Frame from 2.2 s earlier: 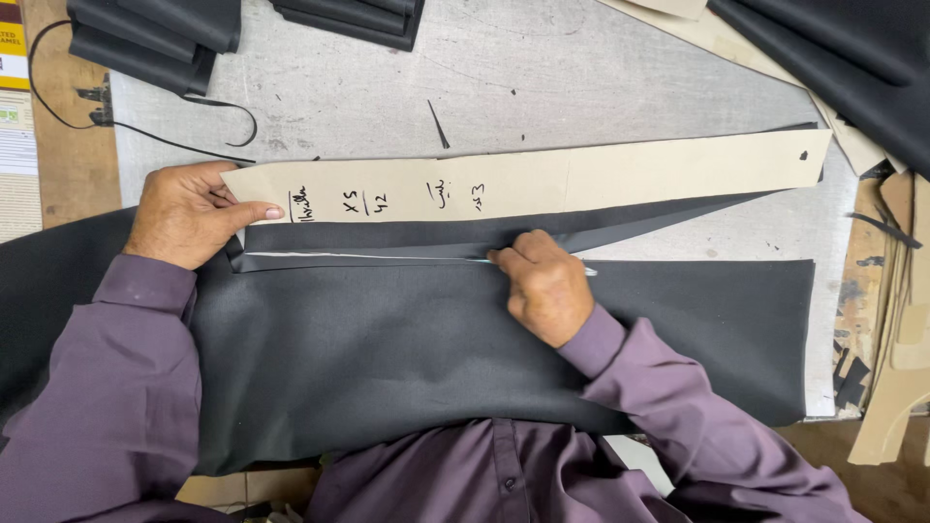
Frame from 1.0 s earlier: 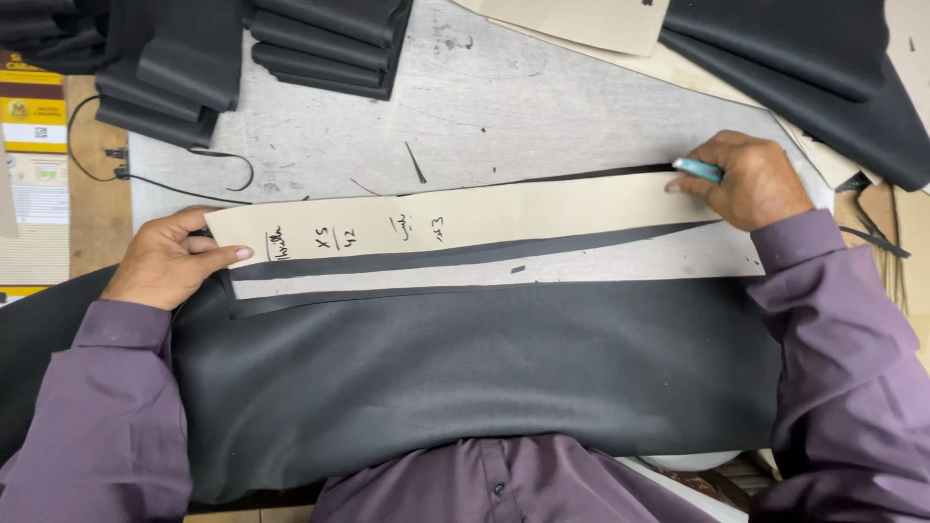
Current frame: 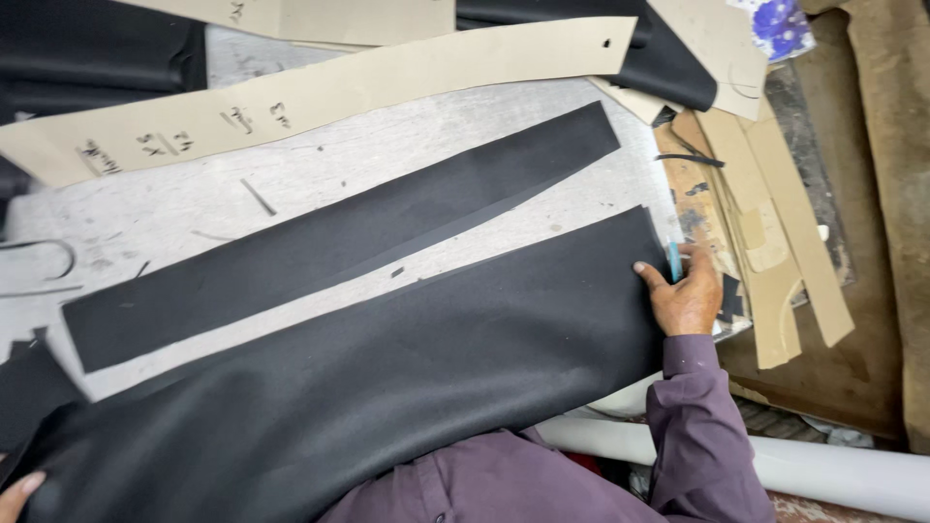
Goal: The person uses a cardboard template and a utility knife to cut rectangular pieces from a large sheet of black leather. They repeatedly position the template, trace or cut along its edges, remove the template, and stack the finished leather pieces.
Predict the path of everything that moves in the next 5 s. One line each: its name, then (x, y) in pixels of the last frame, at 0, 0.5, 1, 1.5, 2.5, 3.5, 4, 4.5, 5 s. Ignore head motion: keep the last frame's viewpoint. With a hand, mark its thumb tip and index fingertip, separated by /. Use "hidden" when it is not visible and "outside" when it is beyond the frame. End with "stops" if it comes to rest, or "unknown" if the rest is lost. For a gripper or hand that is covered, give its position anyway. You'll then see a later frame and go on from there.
teal-handled utility knife: (674, 260) (657, 251) (654, 244) (719, 262) (665, 210) (693, 266) (698, 254) (485, 156) (485, 169)
large black leather sheet: (371, 385) (368, 369) (381, 369) (349, 400) (367, 351) (387, 365) (384, 364) (377, 357) (377, 357)
long black leather strip: (363, 235) (363, 235) (363, 235) (363, 235) (363, 235) (363, 235) (363, 235) (399, 204) (386, 212)
left hand: (88, 438)/(50, 414) outside outside outside (167, 315)/(102, 294) (264, 399)/(211, 312) (264, 399)/(215, 314) (267, 402)/(216, 317) (273, 402)/(219, 317)
right hand: (635, 267)/(676, 254) (631, 247)/(657, 259) (631, 243)/(658, 247) (711, 255)/(713, 265) (658, 200)/(670, 187) (675, 252)/(692, 270) (690, 257)/(707, 260) (480, 210)/(468, 140) (469, 192)/(463, 165)

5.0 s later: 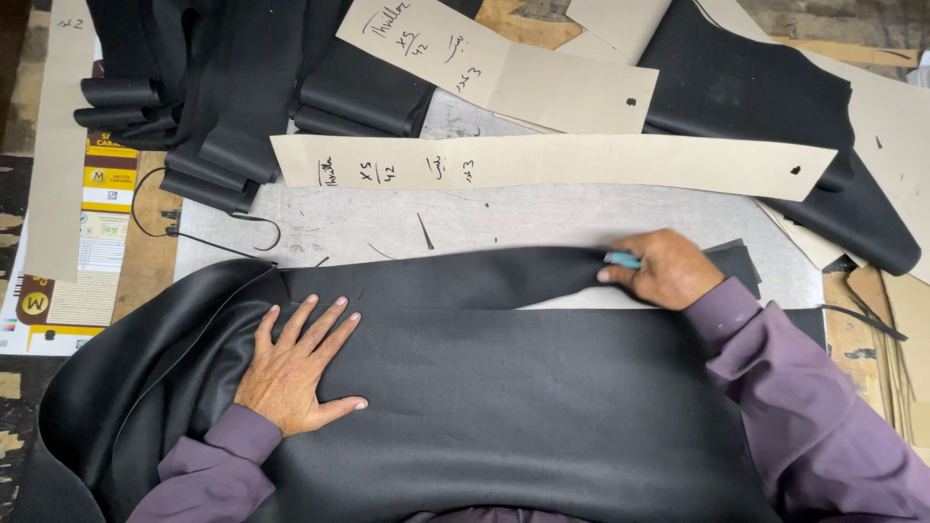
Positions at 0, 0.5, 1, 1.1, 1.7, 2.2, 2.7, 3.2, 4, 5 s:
long beige cardboard template: (559, 160) (559, 160) (554, 141) (560, 130) (552, 199) stops
teal-handled utility knife: (622, 260) (669, 168) (640, 129) (652, 127) (665, 335) (785, 427) (801, 425) (845, 446) (853, 489) outside
large black leather sheet: (480, 407) (480, 407) (480, 407) (480, 407) (480, 407) (455, 399) (476, 417) (491, 420) (486, 423) (475, 444)
long black leather strip: (523, 276) (543, 231) (526, 247) stops
left hand: (366, 404)/(353, 316) (368, 405)/(355, 318) (367, 403)/(355, 316) (365, 402)/(350, 313) (355, 400)/(336, 310) (352, 395)/(331, 305) (344, 352)/(324, 296) (342, 354)/(337, 314) (336, 358)/(338, 354) (311, 380)/(300, 343)
right hand: (600, 277)/(600, 249) (664, 205)/(693, 169) (638, 124)/(630, 119) (668, 126)/(652, 119) (658, 326)/(658, 306) (773, 410)/(819, 409) (784, 408)/(835, 412) (832, 425)/(845, 437) (834, 474)/(851, 480) (848, 509)/(851, 518)

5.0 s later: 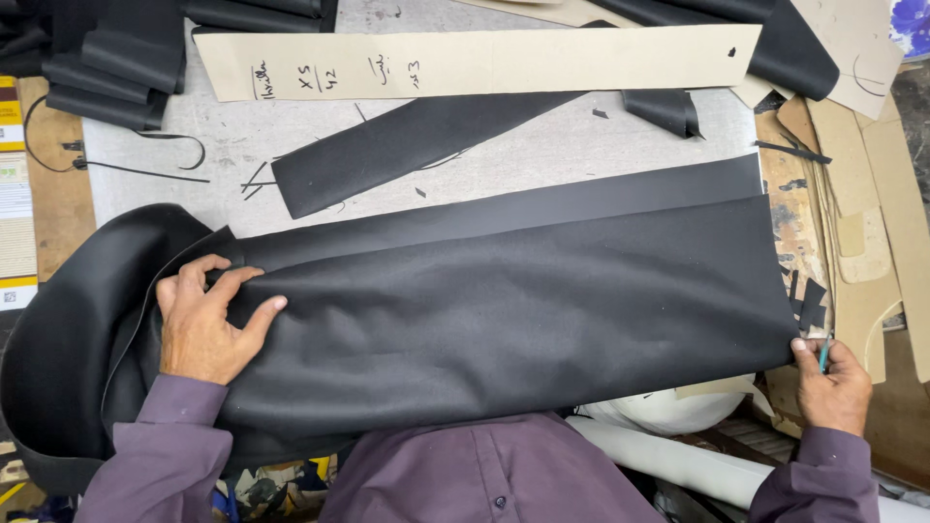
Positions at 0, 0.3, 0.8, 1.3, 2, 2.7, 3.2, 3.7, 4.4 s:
long beige cardboard template: (480, 61) (480, 61) (480, 61) (480, 61) (480, 61) (492, 57) (482, 73) (576, 191) (490, 219)
teal-handled utility knife: (824, 356) (824, 345) (685, 250) (612, 178) (479, 309) (530, 126) (553, 64) (676, 145) (535, 194)
left hand: (277, 304)/(257, 269) (278, 307)/(249, 265) (291, 328)/(220, 227) (232, 230)/(213, 227) (240, 265)/(256, 258) (332, 284)/(247, 243) (339, 300)/(254, 244) (286, 277)/(255, 248) (278, 313)/(282, 239)
right hand: (791, 329)/(794, 337) (786, 324)/(790, 331) (667, 248)/(672, 228) (586, 189)/(600, 174) (460, 319)/(459, 273) (524, 131)/(522, 79) (542, 64)/(519, 44) (652, 172)/(644, 164) (533, 207)/(531, 182)

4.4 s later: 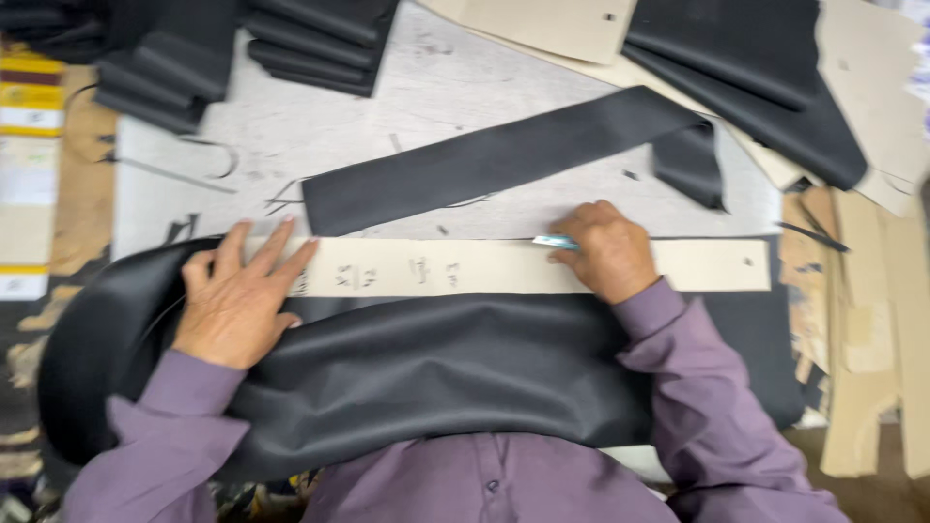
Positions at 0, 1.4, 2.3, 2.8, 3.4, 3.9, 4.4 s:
long beige cardboard template: (509, 266) (525, 272) (513, 270) (479, 272) (527, 267) (517, 268) (497, 263)
teal-handled utility knife: (555, 243) (588, 275) (584, 294) (580, 296) (567, 284) (351, 291) (358, 293)
left hand: (282, 324)/(297, 252) (305, 320)/(269, 207) (283, 312)/(275, 257) (297, 294)/(298, 229) (280, 306)/(275, 277) (300, 315)/(286, 289) (285, 313)/(266, 315)
right hand: (551, 255)/(553, 231) (564, 302)/(560, 245) (565, 298)/(564, 257) (552, 297)/(563, 255) (559, 285)/(566, 265) (335, 304)/(303, 270) (346, 321)/(314, 260)

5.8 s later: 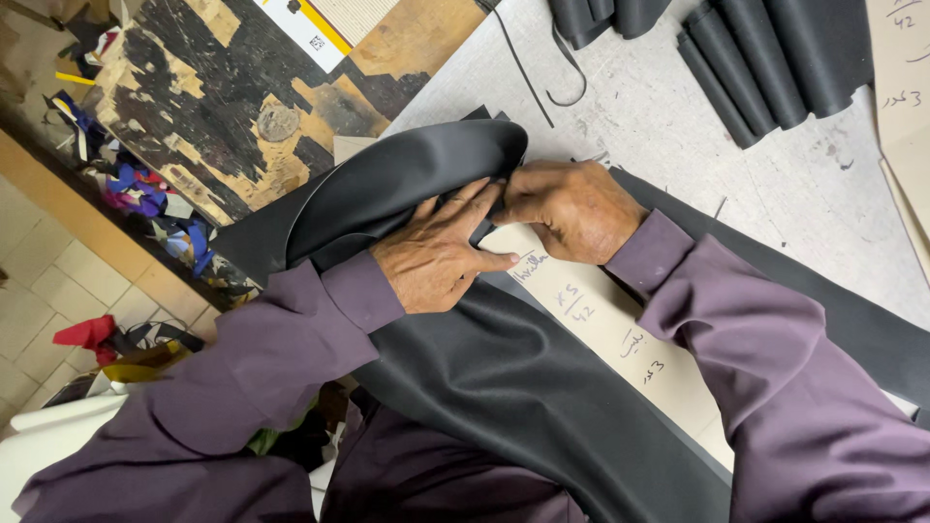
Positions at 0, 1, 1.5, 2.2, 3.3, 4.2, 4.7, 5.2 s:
long beige cardboard template: (676, 389) (684, 394) (670, 386) (672, 388) (704, 413) (701, 405) (692, 401) (667, 384)
teal-handled utility knife: (509, 200) (629, 216) (749, 501) outside (519, 264) (581, 340) (607, 369) (713, 470)
left hand: (470, 272)/(510, 263) (461, 273)/(507, 265) (457, 257)/(474, 244) (455, 243)/(471, 231) (461, 225)/(510, 253) (478, 232)/(502, 249) (612, 337)/(664, 359) (651, 339)/(664, 362)
right hand: (534, 222)/(492, 219) (631, 220)/(617, 192) (730, 473)/(776, 459) outside (507, 283)/(499, 254) (582, 361)/(573, 327) (602, 392)/(602, 358) (723, 487)/(716, 456)

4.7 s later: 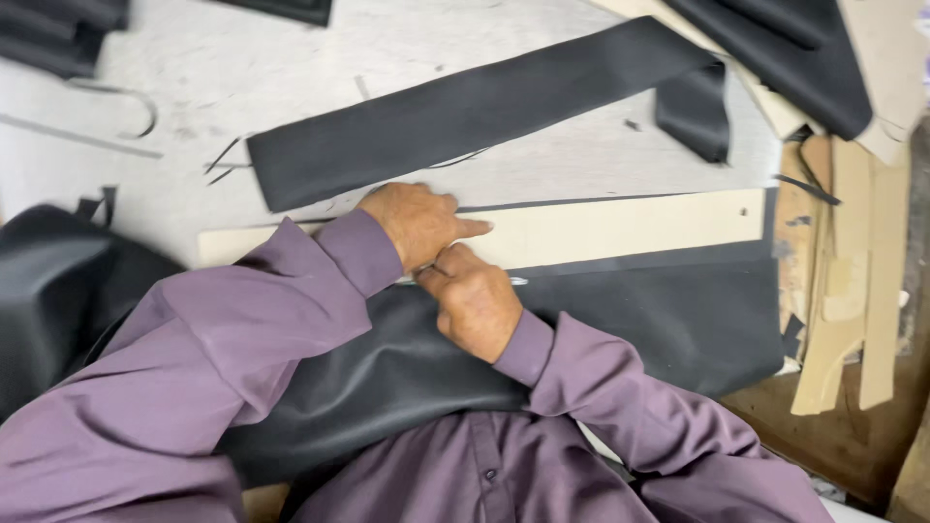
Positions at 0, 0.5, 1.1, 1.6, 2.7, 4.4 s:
long beige cardboard template: (516, 237) (500, 238) (549, 243) (532, 249) (487, 230) outside
teal-handled utility knife: (436, 276) (583, 266) (639, 254) (753, 240) (651, 204) hidden
left hand: (419, 249)/(474, 226) (453, 221)/(486, 224) (596, 216)/(657, 205) (577, 208)/(639, 209) (366, 299)/(359, 274) outside
right hand: (450, 294)/(423, 272) (599, 270)/(575, 254) (650, 270)/(631, 251) (772, 252)/(755, 235) (645, 249)/(657, 187) unknown

